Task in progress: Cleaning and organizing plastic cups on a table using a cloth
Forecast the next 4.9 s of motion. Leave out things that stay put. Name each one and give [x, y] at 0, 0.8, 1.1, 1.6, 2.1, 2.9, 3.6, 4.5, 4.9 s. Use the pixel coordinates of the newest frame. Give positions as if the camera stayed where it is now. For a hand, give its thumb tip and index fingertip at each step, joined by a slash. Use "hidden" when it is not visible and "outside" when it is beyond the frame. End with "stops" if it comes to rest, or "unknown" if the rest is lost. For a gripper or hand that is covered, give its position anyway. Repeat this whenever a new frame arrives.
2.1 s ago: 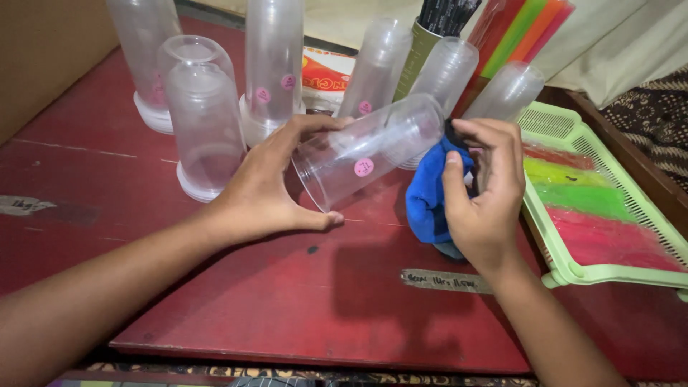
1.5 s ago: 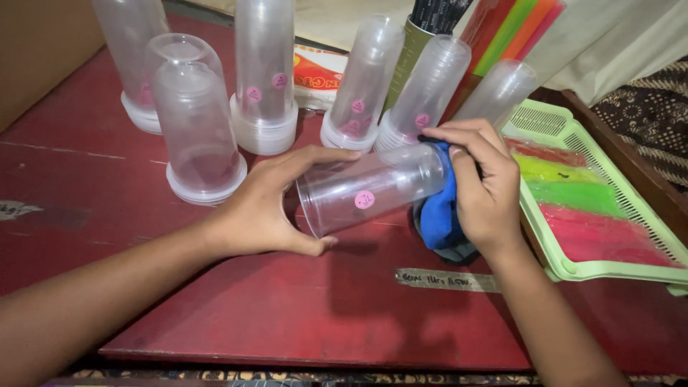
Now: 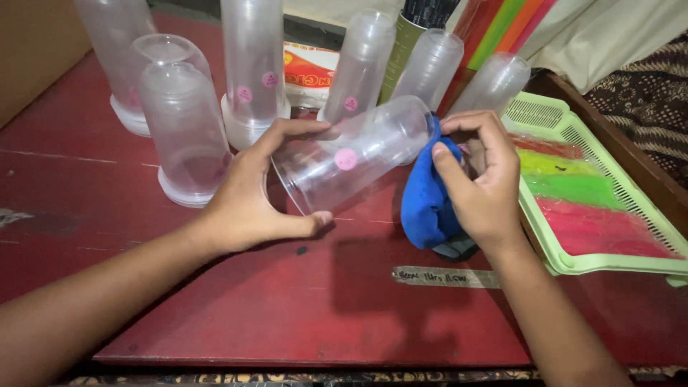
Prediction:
clear plastic cup with pink sticker: [353, 154] [356, 166] [350, 164] [356, 168] [349, 159] [352, 164] [355, 163] [365, 180] [360, 166]
left hand: [327, 218]/[326, 131] [319, 220]/[324, 143] [318, 214]/[318, 143] [321, 220]/[320, 146] [313, 208]/[311, 138] [319, 218]/[323, 140] [321, 221]/[329, 140] [324, 232]/[333, 154] [325, 224]/[329, 145]
right hand: [440, 141]/[444, 133] [444, 139]/[460, 115] [433, 146]/[439, 125] [430, 145]/[442, 135] [434, 149]/[433, 133] [443, 150]/[434, 138] [444, 148]/[438, 137] [452, 136]/[441, 127] [449, 147]/[438, 138]

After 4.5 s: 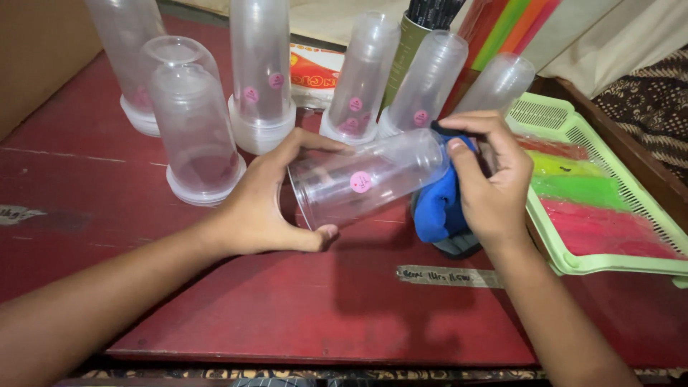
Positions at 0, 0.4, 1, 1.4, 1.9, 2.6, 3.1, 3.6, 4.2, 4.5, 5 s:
clear plastic cup with pink sticker: [369, 178] [364, 164] [363, 163] [366, 182] [369, 168] [363, 166] [355, 152] [362, 161] [360, 171] stops
blue and grey cloth: [442, 201] [441, 203] [441, 204] [428, 208] [422, 218] [442, 204] [426, 193] [433, 204] [422, 197] [421, 212] [412, 203]
left hand: [329, 230]/[338, 153] [329, 222]/[334, 144] [331, 219]/[333, 145] [345, 245]/[344, 157] [356, 241]/[345, 146] [354, 238]/[344, 146] [352, 230]/[334, 130] [351, 242]/[343, 142] [351, 239]/[345, 152] [352, 247]/[346, 154] [352, 247]/[349, 155]
right hand: [456, 135]/[445, 127] [453, 147]/[442, 138] [460, 149]/[450, 142] [420, 161]/[407, 145] [363, 222]/[347, 199] [376, 197]/[362, 167] [416, 161]/[400, 125] [373, 210]/[341, 184] [439, 156]/[411, 121] [363, 211]/[337, 193] [425, 162]/[396, 130]

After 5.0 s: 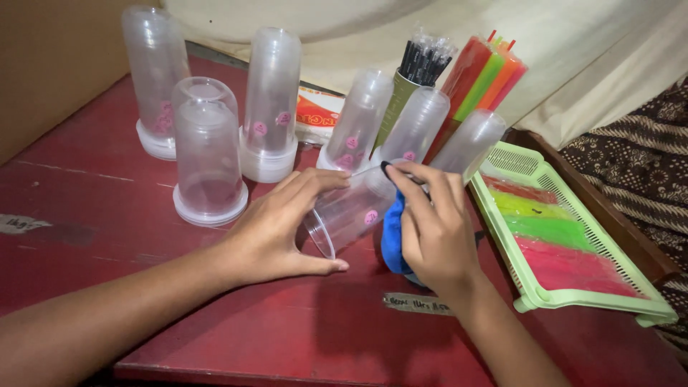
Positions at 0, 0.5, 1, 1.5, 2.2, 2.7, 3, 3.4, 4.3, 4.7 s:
clear plastic cup with pink sticker: [358, 206] [361, 206] [359, 189] [358, 196] [356, 194] [361, 195] [359, 195] [355, 202] [358, 194] [361, 184]
blue and grey cloth: [402, 233] [401, 238] [426, 232] [419, 218] [403, 226] [395, 228] [391, 234] [403, 231] [405, 226] [419, 228]
left hand: [347, 271]/[348, 187] [345, 270]/[347, 189] [343, 257]/[334, 168] [340, 258]/[340, 174] [342, 261]/[340, 171] [346, 262]/[340, 174] [344, 260]/[340, 175] [344, 262]/[341, 180] [343, 257]/[337, 173] [343, 252]/[337, 166]
right hand: [414, 197]/[390, 169] [363, 234]/[355, 198] [352, 233]/[333, 208] [402, 208]/[384, 171] [424, 197]/[403, 155] [362, 235]/[337, 217] [387, 216]/[354, 192] [419, 200]/[392, 167] [406, 207]/[379, 175] [368, 233]/[339, 207]

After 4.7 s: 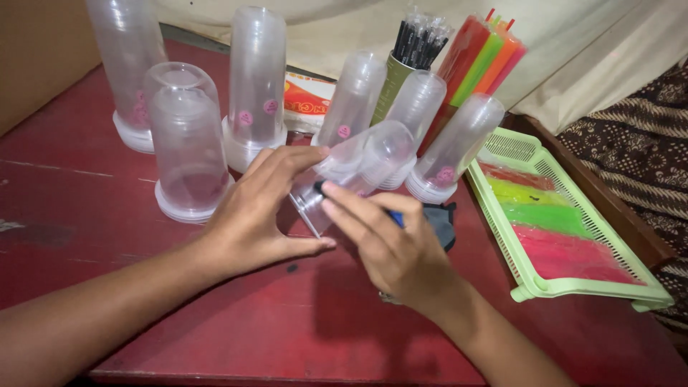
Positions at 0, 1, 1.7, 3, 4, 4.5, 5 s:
clear plastic cup with pink sticker: [353, 175] [343, 140] [354, 170] [352, 165] [367, 181] [379, 182] [368, 188]
blue and grey cloth: [414, 220] [421, 214] [409, 217] [400, 222] [387, 226] [386, 222] [382, 217]
left hand: [335, 247]/[326, 156] [292, 175]/[322, 161] [306, 199]/[332, 169] [286, 171]/[326, 181] [317, 214]/[330, 185] [329, 235]/[337, 179] [332, 254]/[335, 179]
right hand: [360, 227]/[329, 200] [363, 214]/[351, 201] [364, 229]/[346, 212] [370, 217]/[372, 198] [368, 219]/[389, 208] [373, 210]/[391, 198] [363, 236]/[370, 175]

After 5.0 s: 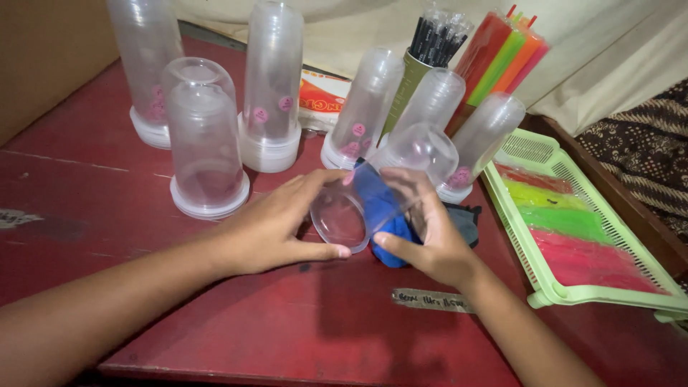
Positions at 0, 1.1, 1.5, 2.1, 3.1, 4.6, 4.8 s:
clear plastic cup with pink sticker: [384, 188] [378, 176] [389, 167] [345, 210] [314, 208] [327, 202] [348, 216]
blue and grey cloth: [398, 218] [396, 220] [405, 234] [434, 250] [419, 264] [413, 224] [407, 235]
left hand: [346, 255]/[350, 178] [348, 240]/[339, 162] [343, 228]/[348, 168] [335, 237]/[353, 202] [326, 230]/[321, 212] [330, 210]/[364, 191] [353, 247]/[374, 203]
right hand: [377, 237]/[385, 175] [363, 233]/[371, 171] [400, 201]/[388, 169] [431, 246]/[415, 234] [415, 269]/[406, 251] [409, 199]/[408, 195] [381, 220]/[394, 204]

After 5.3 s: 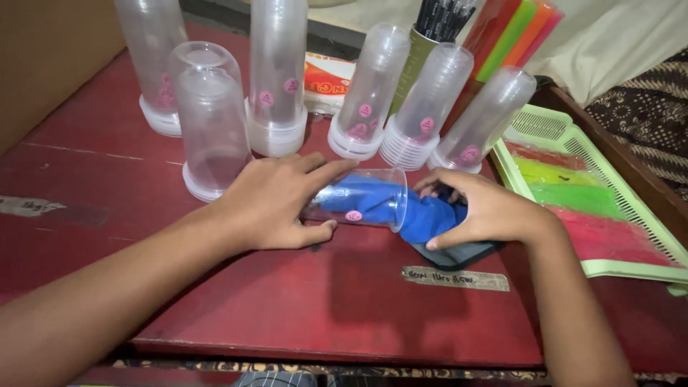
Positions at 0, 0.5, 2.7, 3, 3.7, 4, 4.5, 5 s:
clear plastic cup with pink sticker: [350, 198] [359, 196] [372, 196] [374, 196] [380, 188] [368, 175] [360, 199] [378, 213]
blue and grey cloth: [403, 213] [389, 201] [366, 203] [367, 202] [382, 192] [369, 180] [340, 192] [347, 201]
right hand: [429, 249]/[415, 194] [409, 197]/[430, 168] [392, 219]/[373, 186] [396, 222]/[377, 185] [434, 208]/[421, 182] [412, 192]/[410, 183] [396, 222]/[363, 207] [387, 226]/[354, 205]

